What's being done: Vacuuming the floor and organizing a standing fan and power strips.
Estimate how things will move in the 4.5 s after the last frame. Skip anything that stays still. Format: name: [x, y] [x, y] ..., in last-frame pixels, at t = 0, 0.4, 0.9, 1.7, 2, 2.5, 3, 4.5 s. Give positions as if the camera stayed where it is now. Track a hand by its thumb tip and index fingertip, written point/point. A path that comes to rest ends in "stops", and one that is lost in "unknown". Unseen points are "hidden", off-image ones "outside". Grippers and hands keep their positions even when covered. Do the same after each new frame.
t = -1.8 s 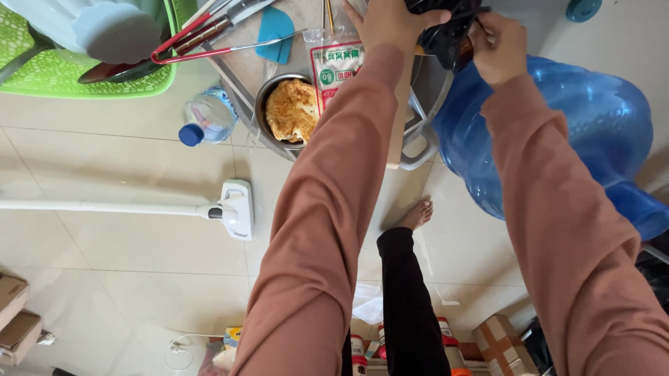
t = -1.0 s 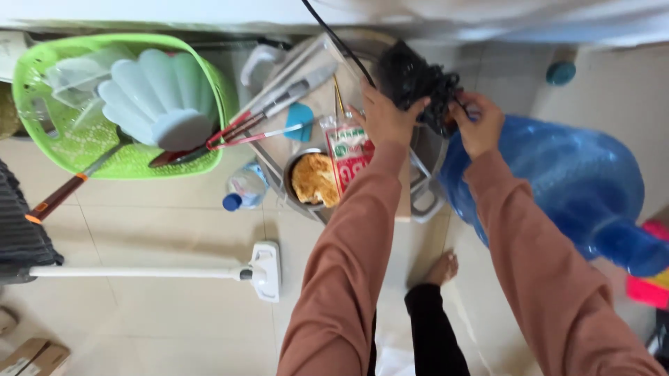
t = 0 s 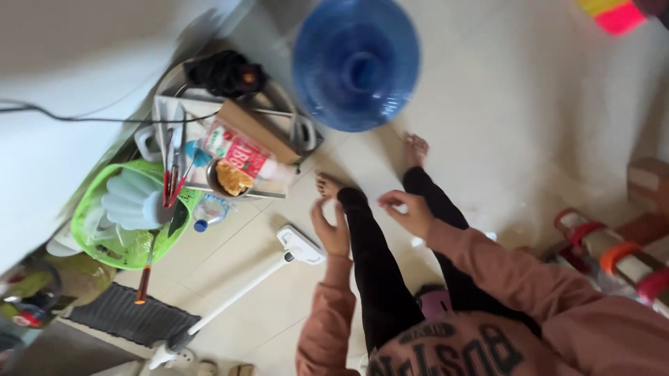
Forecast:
left hand: [338, 202]/[327, 197] [416, 243]/[409, 240] [434, 250]/[423, 243] [459, 278]/[433, 270] [435, 331]/[412, 325] [409, 374]/[392, 374] outside outside
right hand: [384, 204]/[381, 197] [492, 213]/[488, 205] [492, 212]/[489, 207] [511, 211]/[501, 197] [461, 227]/[450, 213] [365, 366]/[351, 357] outside outside

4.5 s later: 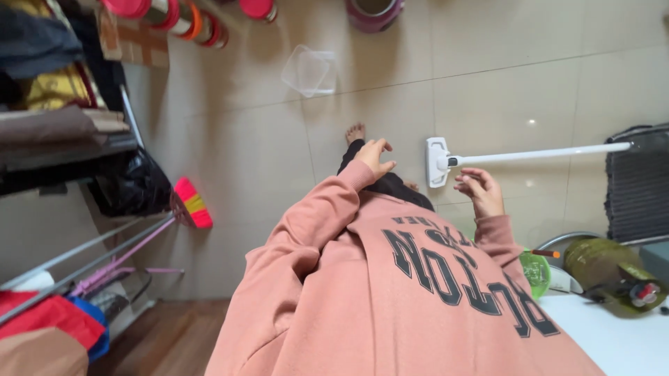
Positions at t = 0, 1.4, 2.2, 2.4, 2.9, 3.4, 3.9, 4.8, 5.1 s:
purple rice cooker with black lid: [374, 10] [374, 10] [374, 10] [374, 10] [374, 10] [374, 10] outside [383, 16] [381, 12]
left hand: [394, 164]/[389, 149] [361, 149]/[356, 138] [356, 142]/[352, 131] [356, 138]/[351, 127] [371, 116]/[365, 106] [403, 29]/[395, 25] outside [403, 34]/[382, 26] [404, 33]/[381, 26]
right hand: [466, 177]/[464, 170] [431, 149]/[428, 145] [431, 157]/[430, 152] [430, 159]/[429, 154] [455, 109]/[452, 106] outside outside [407, 21]/[403, 7] [411, 20]/[402, 4]

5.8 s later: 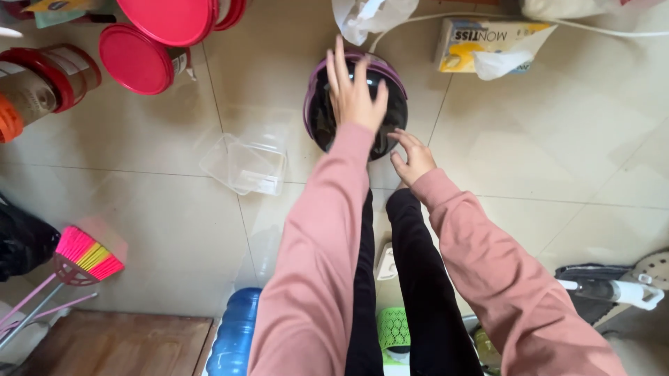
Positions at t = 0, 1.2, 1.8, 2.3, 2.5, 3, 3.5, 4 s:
left hand: [382, 88]/[370, 66] [384, 267]/[380, 259] [418, 316]/[416, 313] [396, 322]/[401, 312] [416, 331]/[425, 322] [540, 362]/[543, 357] [626, 358]/[626, 353] [634, 311]/[632, 307]
right hand: [393, 155]/[389, 135] [399, 236]/[394, 218] [429, 279]/[429, 287] [417, 311]/[420, 305] [437, 330]/[439, 324] [529, 340]/[530, 336] [612, 363]/[608, 358] [618, 298]/[613, 298]

